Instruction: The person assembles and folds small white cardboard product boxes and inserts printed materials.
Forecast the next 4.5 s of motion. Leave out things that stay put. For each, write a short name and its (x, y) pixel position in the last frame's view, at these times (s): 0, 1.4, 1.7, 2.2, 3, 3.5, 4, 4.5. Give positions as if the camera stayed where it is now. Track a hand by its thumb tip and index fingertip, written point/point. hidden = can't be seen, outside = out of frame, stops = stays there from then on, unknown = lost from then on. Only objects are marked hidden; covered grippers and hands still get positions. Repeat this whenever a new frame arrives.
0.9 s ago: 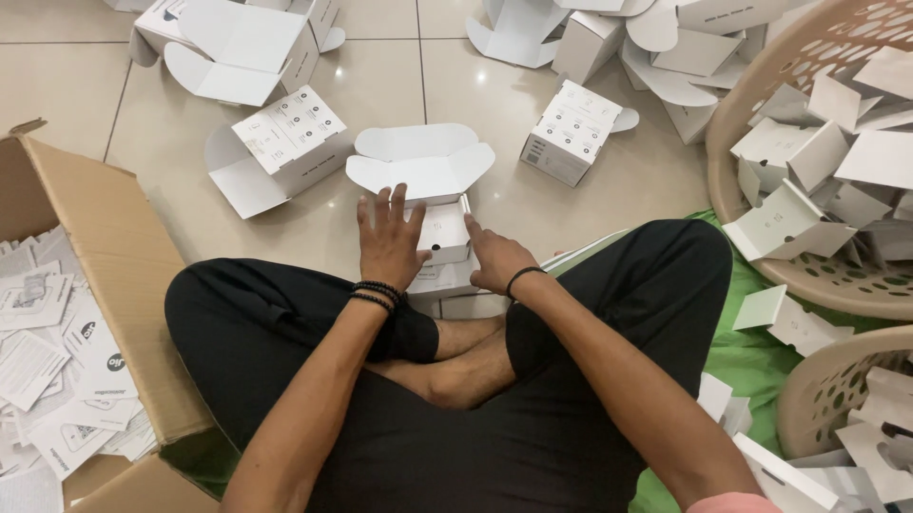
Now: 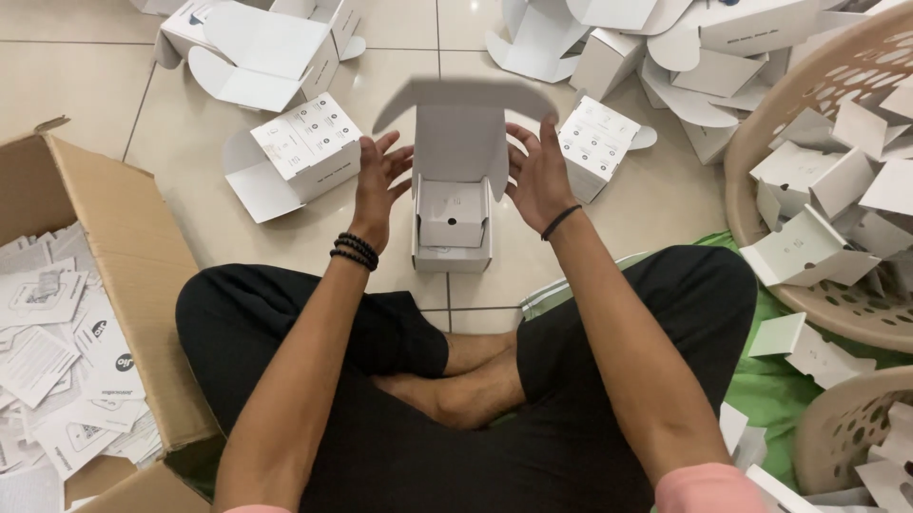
small white product box: (454, 221) (448, 195) (450, 195) (451, 193) (445, 220) (447, 221) (449, 218) (441, 186)
left hand: (364, 143)/(399, 140) (413, 228)/(418, 212) (417, 235)/(421, 214) (408, 202)/(406, 184) (401, 187)/(398, 176) (402, 190)/(401, 180) (410, 221)/(410, 206) (376, 217)/(379, 191)
right hand: (548, 118)/(500, 131) (466, 239)/(461, 209) (471, 242)/(464, 201) (479, 199)/(493, 175) (496, 161)/(490, 155) (502, 160)/(486, 162) (465, 216)/(482, 190) (462, 219)/(452, 201)

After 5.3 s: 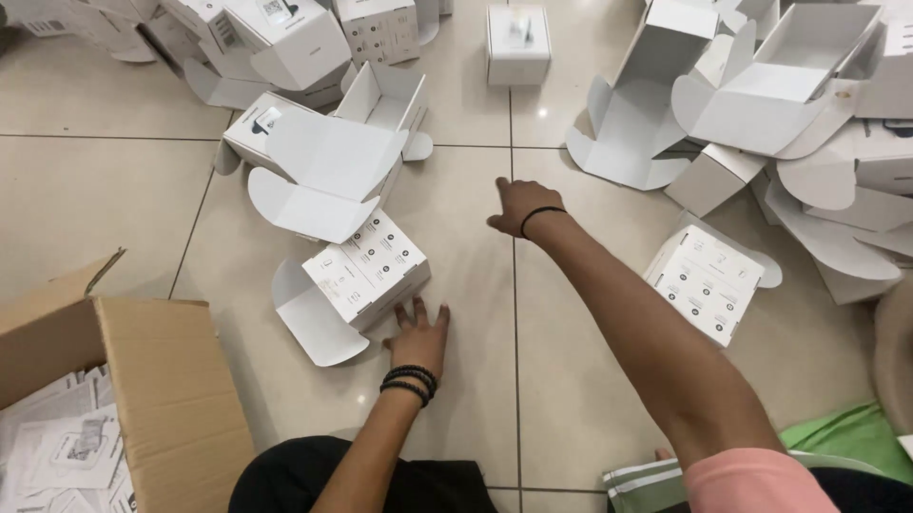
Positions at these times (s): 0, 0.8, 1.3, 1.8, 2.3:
small white product box: (705, 284) (682, 287) (563, 335) (536, 320) (534, 361)
left hand: (422, 374)/(443, 304) (543, 401)/(534, 342) (514, 323)/(492, 314) (482, 331)/(482, 317) (489, 387)/(488, 386)
right hand: (495, 225)/(503, 187) (674, 312)/(701, 269) (597, 355)/(609, 318) (594, 321)/(589, 316) (564, 421)/(584, 411)

